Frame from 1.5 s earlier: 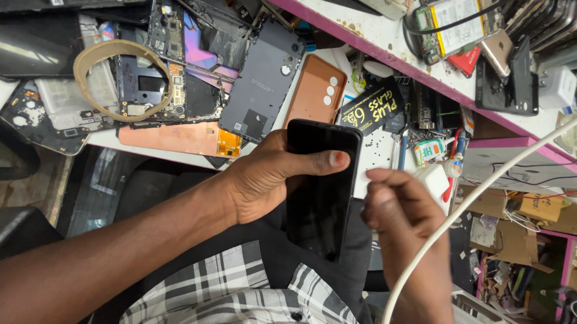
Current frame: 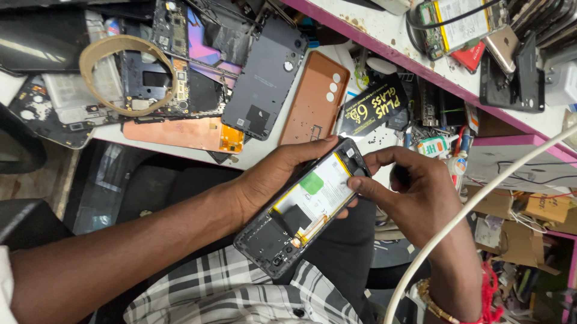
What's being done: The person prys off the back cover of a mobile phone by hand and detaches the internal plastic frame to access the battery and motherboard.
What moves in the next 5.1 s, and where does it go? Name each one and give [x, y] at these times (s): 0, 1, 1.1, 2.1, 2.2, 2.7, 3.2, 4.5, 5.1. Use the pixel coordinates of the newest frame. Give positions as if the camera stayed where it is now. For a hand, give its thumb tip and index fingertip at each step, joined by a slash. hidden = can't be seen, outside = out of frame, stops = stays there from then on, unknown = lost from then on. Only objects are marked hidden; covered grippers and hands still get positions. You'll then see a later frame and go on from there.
opened smartphone with yellow-edged battery: [303, 207] [300, 195] [299, 195] [297, 184] [298, 187] [305, 189] [313, 196] [309, 194] [306, 192]
black plastic inner phone frame: [301, 209] [305, 201] [304, 200] [324, 193] [323, 194] [311, 193] [302, 232] [292, 229] [288, 230]
small flat metal pry tool: hidden hidden hidden [405, 151] [402, 161] [406, 185] [323, 255] [314, 242] hidden
left hand: [328, 140]/[354, 167] [322, 119]/[352, 152] [320, 120]/[347, 151] [314, 104]/[352, 130] [315, 106]/[352, 130] [324, 106]/[367, 142] [328, 112]/[382, 138] [335, 145]/[361, 135] [332, 142]/[358, 134]
right hand: [352, 183]/[364, 163] [367, 166]/[370, 161] [368, 166]/[371, 160] [395, 174]/[402, 161] [391, 171]/[395, 158] [406, 195]/[419, 157] [328, 268]/[330, 260] [328, 252]/[325, 243] [355, 245]/[337, 241]

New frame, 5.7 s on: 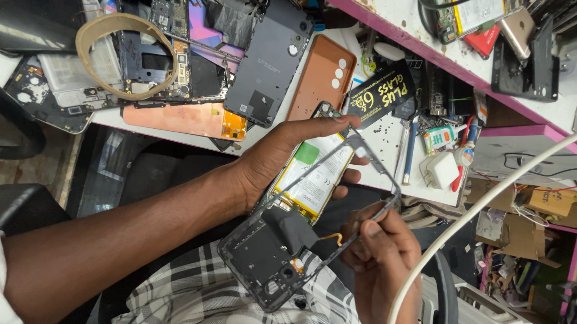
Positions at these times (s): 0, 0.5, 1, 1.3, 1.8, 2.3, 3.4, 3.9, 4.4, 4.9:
opened smartphone with yellow-edged battery: [308, 173] [293, 173] [298, 208] [296, 209] [301, 219] [303, 225] [300, 192] [294, 139] [301, 149] [302, 148]
black plastic inner phone frame: [309, 222] [450, 181] [482, 153] [461, 84] [338, 92] [317, 88] [331, 70] stops
small black speaker module: hidden hidden hidden hidden hidden hidden hidden [325, 73] [326, 90] [327, 88]
left hand: [337, 122]/[360, 126] [326, 105]/[346, 123] [325, 133]/[342, 158] [323, 135]/[340, 160] [322, 147]/[339, 174] [324, 159]/[339, 185] [317, 105]/[368, 141] [280, 42]/[353, 88] [283, 63]/[353, 101] [278, 63]/[352, 107]
right hand: [373, 220]/[362, 230] [486, 201]/[473, 202] [487, 143]/[484, 163] [411, 124]/[421, 133] [373, 141]/[357, 128] [369, 132]/[353, 120] [403, 138]/[400, 132] [375, 159]/[381, 151] [372, 162]/[375, 159] [384, 160]/[383, 142]

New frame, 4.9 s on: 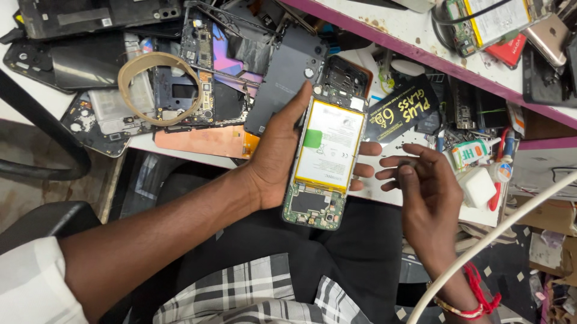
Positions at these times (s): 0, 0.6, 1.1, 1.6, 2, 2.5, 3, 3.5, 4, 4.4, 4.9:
opened smartphone with yellow-edged battery: [325, 156] [328, 195] [355, 161] [340, 169] [337, 173] [340, 169] [340, 164] [337, 156] [336, 136] [334, 133] [389, 184]
small black speaker module: [345, 99] [378, 154] [414, 183] [335, 227] [320, 231] [319, 229] [323, 225] [327, 219] [330, 202] [333, 197] [368, 191]
left hand: [300, 79]/[371, 116] [342, 113]/[382, 186] [315, 49]/[354, 132] [323, 88]/[368, 122] [358, 135]/[372, 146] [359, 166]/[378, 142] [355, 155]/[372, 128] [351, 140]/[371, 121] [350, 131]/[371, 106] [339, 93]/[367, 105] [332, 74]/[394, 155]
right hand: [407, 167]/[405, 149] [384, 175]/[369, 162] [404, 185]/[401, 172] [341, 219]/[334, 208] [343, 209]/[328, 214] [347, 226]/[336, 217] [338, 225]/[337, 201] [342, 237]/[337, 196] [348, 213]/[346, 192] [357, 205]/[347, 201] [456, 163]/[440, 164]

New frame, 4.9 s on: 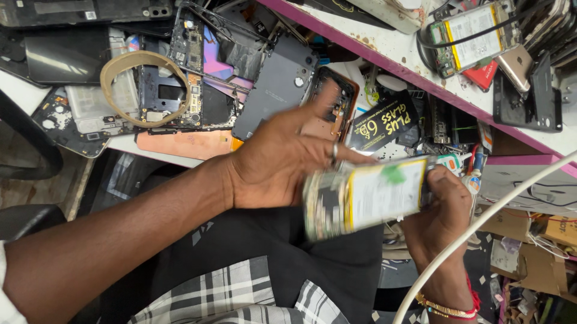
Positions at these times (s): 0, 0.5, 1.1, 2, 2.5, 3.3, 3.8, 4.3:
opened smartphone with yellow-edged battery: [371, 195] [343, 242] [342, 237] [345, 230] [343, 228] [319, 259] [310, 264] [303, 267]
small flat metal pry tool: hidden [406, 178] [412, 192] [413, 194] [406, 194] [382, 204] [367, 206] [362, 210]
small black speaker module: [352, 204] [383, 199] [384, 195] [382, 191] [379, 189] [379, 227] [375, 236] [371, 244]
left hand: [323, 88]/[380, 170] [367, 218]/[370, 221] [371, 213]/[376, 215] [368, 208]/[375, 209] [367, 208]/[372, 211] [364, 245]/[353, 251] [355, 253]/[342, 255] [350, 258]/[336, 261]
right hand: [436, 177]/[421, 178] [409, 189]/[403, 163] [418, 200]/[420, 189] [426, 198]/[427, 190] [418, 200]/[421, 192] [392, 209]/[392, 198] [376, 210]/[377, 198] [371, 212]/[371, 198]

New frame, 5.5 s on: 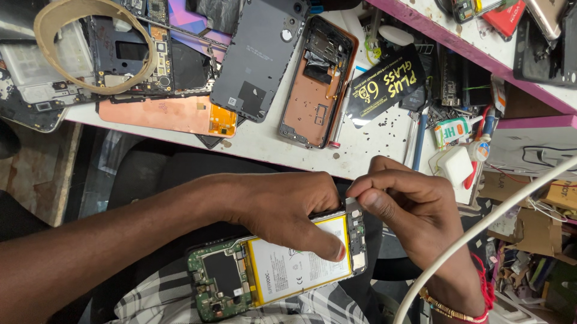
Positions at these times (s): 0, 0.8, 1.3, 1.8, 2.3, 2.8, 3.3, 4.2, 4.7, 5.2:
opened smartphone with yellow-edged battery: [278, 264] [272, 271] [276, 264] [280, 219] [281, 207] [281, 203] [282, 204] [273, 213] [278, 221] [277, 217]
small flat metal pry tool: [352, 205] [353, 217] [351, 198] hidden hidden hidden hidden hidden hidden hidden
small black speaker module: [357, 247] [354, 260] [359, 251] [359, 191] [352, 169] [369, 159] [368, 159] [379, 135] [342, 103] [318, 90]
left hand: [330, 256]/[301, 255] [328, 271]/[306, 268] [349, 255]/[312, 258] [347, 197]/[319, 206] [347, 174]/[316, 191] [345, 167]/[315, 188] [344, 169]/[316, 189] [336, 181]/[311, 190] [334, 191]/[304, 197] [335, 185]/[309, 196]
right hand: [360, 194]/[350, 193] [356, 201]/[348, 213] [358, 182]/[347, 190] [355, 218]/[369, 184] [357, 182]/[364, 166] [384, 162]/[371, 173] [381, 159]/[362, 170] [392, 135]/[379, 148] [347, 109]/[338, 114] [367, 124]/[375, 125]

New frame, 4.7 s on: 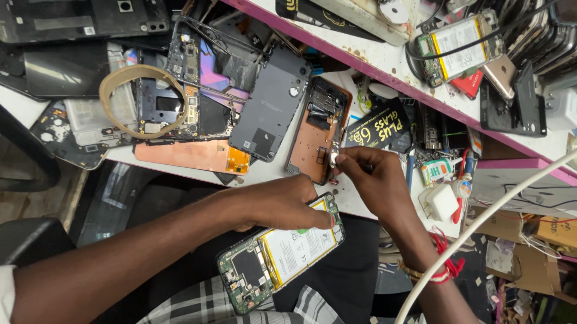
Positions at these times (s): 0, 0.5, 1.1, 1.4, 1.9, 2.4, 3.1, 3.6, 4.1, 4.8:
opened smartphone with yellow-edged battery: [281, 253] [281, 250] [285, 236] [286, 234] [290, 240] [291, 243] [298, 238] [297, 237] [300, 238] [301, 242]
small black speaker module: [334, 151] [315, 141] stops
smartphone in pale green case: hidden hidden hidden hidden hidden [463, 252] outside outside outside outside
left hand: [329, 226]/[303, 232] [330, 221]/[308, 231] [327, 203]/[322, 207] [329, 203]/[325, 205] [338, 207]/[330, 214] [337, 211]/[327, 213] [342, 205]/[323, 219] [343, 203]/[325, 216] [344, 206]/[327, 221] [345, 210]/[318, 224]
right hand: [338, 157]/[331, 161] [355, 169]/[363, 170] [374, 213]/[388, 198] [400, 275]/[407, 249] [412, 316]/[414, 263] [443, 306]/[518, 239] [525, 145]/outside [545, 123]/outside [533, 116]/outside outside

